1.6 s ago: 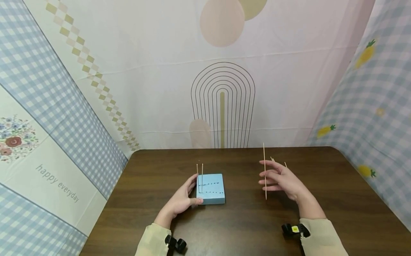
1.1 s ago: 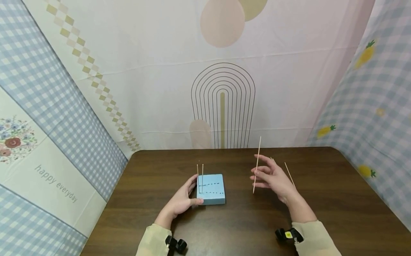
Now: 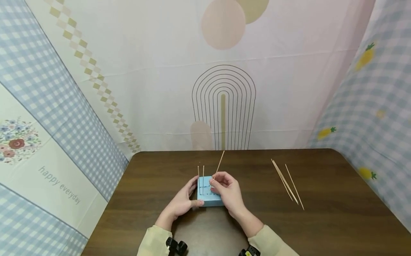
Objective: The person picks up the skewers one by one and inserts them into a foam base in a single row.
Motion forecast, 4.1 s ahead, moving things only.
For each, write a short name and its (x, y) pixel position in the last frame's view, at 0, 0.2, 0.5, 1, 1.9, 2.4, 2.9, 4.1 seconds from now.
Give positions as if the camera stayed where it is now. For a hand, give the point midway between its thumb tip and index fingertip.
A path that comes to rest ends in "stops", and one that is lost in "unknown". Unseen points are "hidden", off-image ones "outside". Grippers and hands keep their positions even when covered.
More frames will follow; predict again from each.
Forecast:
thin wooden skewer: (216, 172) (214, 174) (213, 174) (210, 176) (209, 179) stops
right hand: (212, 179) (210, 180) (209, 182) (208, 182) (208, 187) stops

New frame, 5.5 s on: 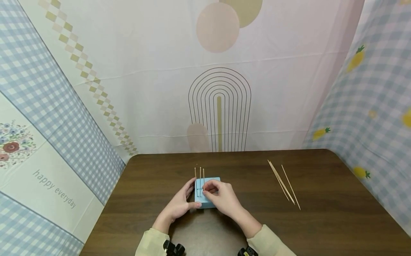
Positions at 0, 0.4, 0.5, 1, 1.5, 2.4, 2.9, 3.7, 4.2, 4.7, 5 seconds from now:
right hand: (204, 190) (204, 190) (204, 190) (204, 190) (204, 190) (206, 190) (213, 186) (248, 176) (276, 174) (279, 176) (279, 177)

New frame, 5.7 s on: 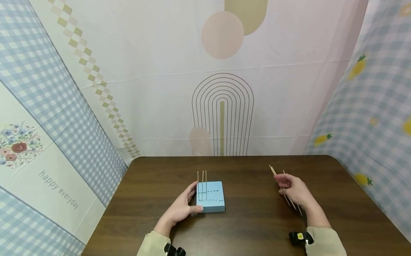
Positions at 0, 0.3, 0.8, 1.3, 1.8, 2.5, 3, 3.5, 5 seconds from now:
thin wooden skewer: (280, 186) (279, 186) (276, 188) (272, 190) (270, 190) (270, 189) (269, 183) (271, 181) (222, 174)
right hand: (278, 184) (277, 185) (275, 188) (273, 190) (271, 190) (271, 189) (270, 181) (271, 177) (219, 179)

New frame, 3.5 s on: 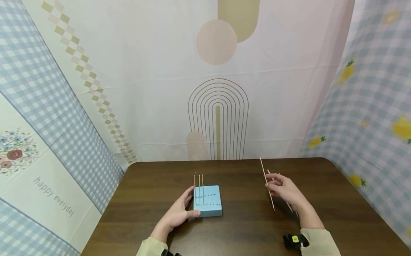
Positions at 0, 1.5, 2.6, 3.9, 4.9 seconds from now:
thin wooden skewer: (267, 183) (218, 178) (212, 186) (209, 187) (208, 190)
right hand: (268, 180) (216, 183) (211, 190) (209, 192) (207, 195)

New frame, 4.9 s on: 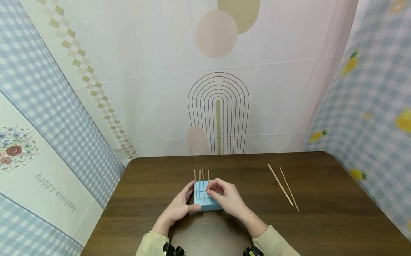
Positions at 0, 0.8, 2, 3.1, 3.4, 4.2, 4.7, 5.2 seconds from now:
right hand: (208, 190) (208, 192) (209, 192) (209, 192) (208, 193) (214, 189) (234, 182) (264, 177)

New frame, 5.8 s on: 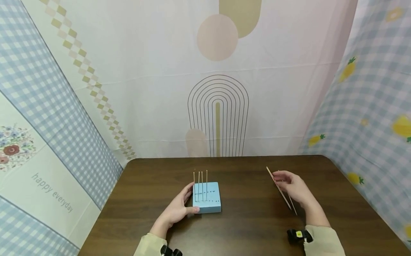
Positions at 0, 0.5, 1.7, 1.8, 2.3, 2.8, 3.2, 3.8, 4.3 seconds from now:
thin wooden skewer: (279, 188) (279, 188) (273, 189) (273, 189) (269, 189) (266, 190) (264, 190) (262, 188) (262, 181)
right hand: (276, 178) (275, 180) (270, 183) (269, 183) (268, 186) (264, 187) (265, 189) (263, 184) (262, 176)

